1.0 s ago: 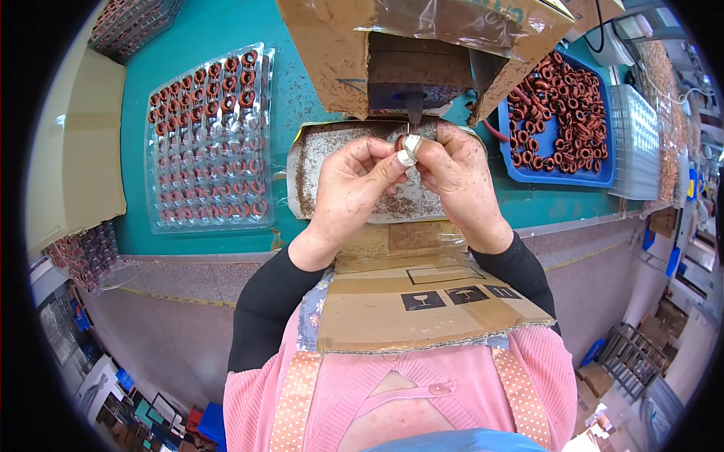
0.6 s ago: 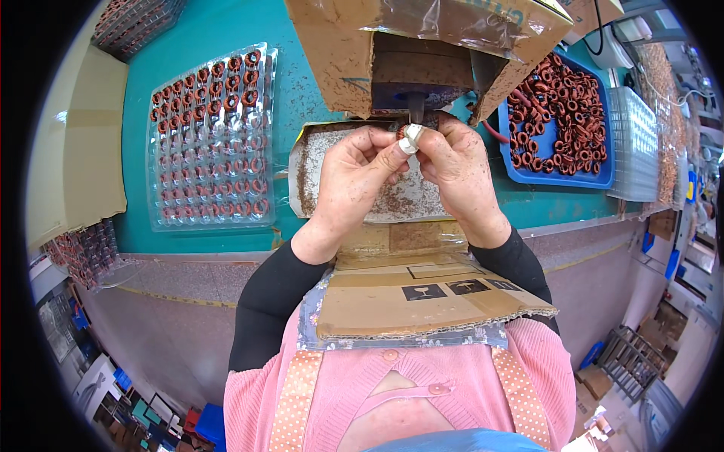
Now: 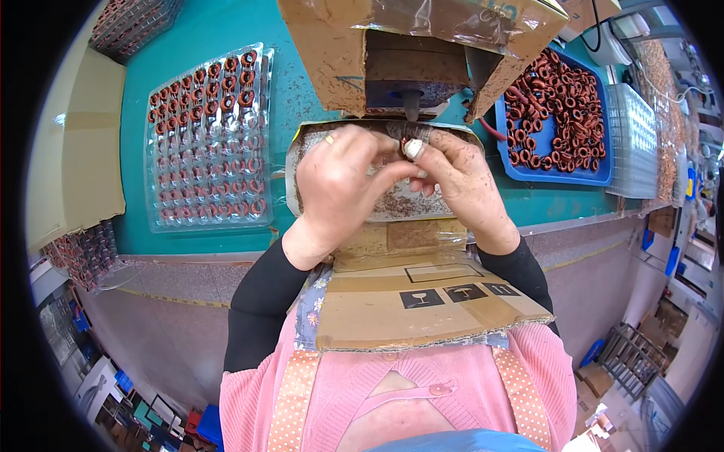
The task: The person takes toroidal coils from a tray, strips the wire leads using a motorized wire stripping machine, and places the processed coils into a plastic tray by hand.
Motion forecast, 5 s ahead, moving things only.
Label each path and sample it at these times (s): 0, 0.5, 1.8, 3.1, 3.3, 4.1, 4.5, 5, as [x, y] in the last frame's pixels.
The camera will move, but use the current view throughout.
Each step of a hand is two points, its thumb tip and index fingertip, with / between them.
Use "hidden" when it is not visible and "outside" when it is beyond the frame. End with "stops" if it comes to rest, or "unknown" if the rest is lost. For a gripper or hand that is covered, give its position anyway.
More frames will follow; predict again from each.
copper-wound toroidal coil: [407, 146] [408, 143] [402, 139] [408, 132] [408, 137] [275, 149] [157, 136] [150, 134]
copper-wound toroidal coil: hidden hidden hidden hidden hidden hidden [536, 145] [518, 161]
left hand: [402, 162]/[388, 148] [407, 160]/[407, 150] [398, 153]/[399, 149] [406, 143]/[403, 139] [406, 148]/[405, 145] [271, 160]/[270, 150] [158, 144]/[154, 141] [147, 135]/[140, 132]
right hand: [414, 146]/[408, 162] [418, 142]/[422, 155] [413, 139]/[417, 151] [420, 131]/[417, 144] [421, 134]/[414, 146] [529, 146]/[536, 131] [537, 147]/[547, 126] [520, 164]/[532, 132]

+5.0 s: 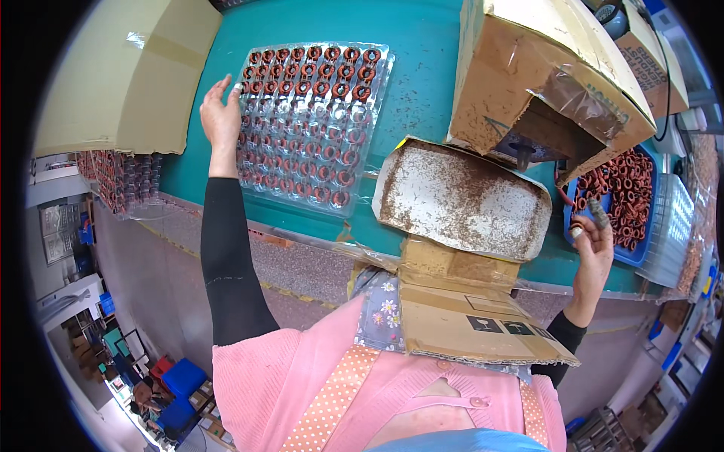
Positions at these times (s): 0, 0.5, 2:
copper-wound toroidal coil: [577, 227] [500, 228] [507, 185]
left hand: [239, 87]/[232, 81] [484, 238]/[484, 227] [501, 198]/[501, 192]
right hand: [578, 230]/[594, 205] [505, 233]/[506, 207] [516, 186]/[512, 197]

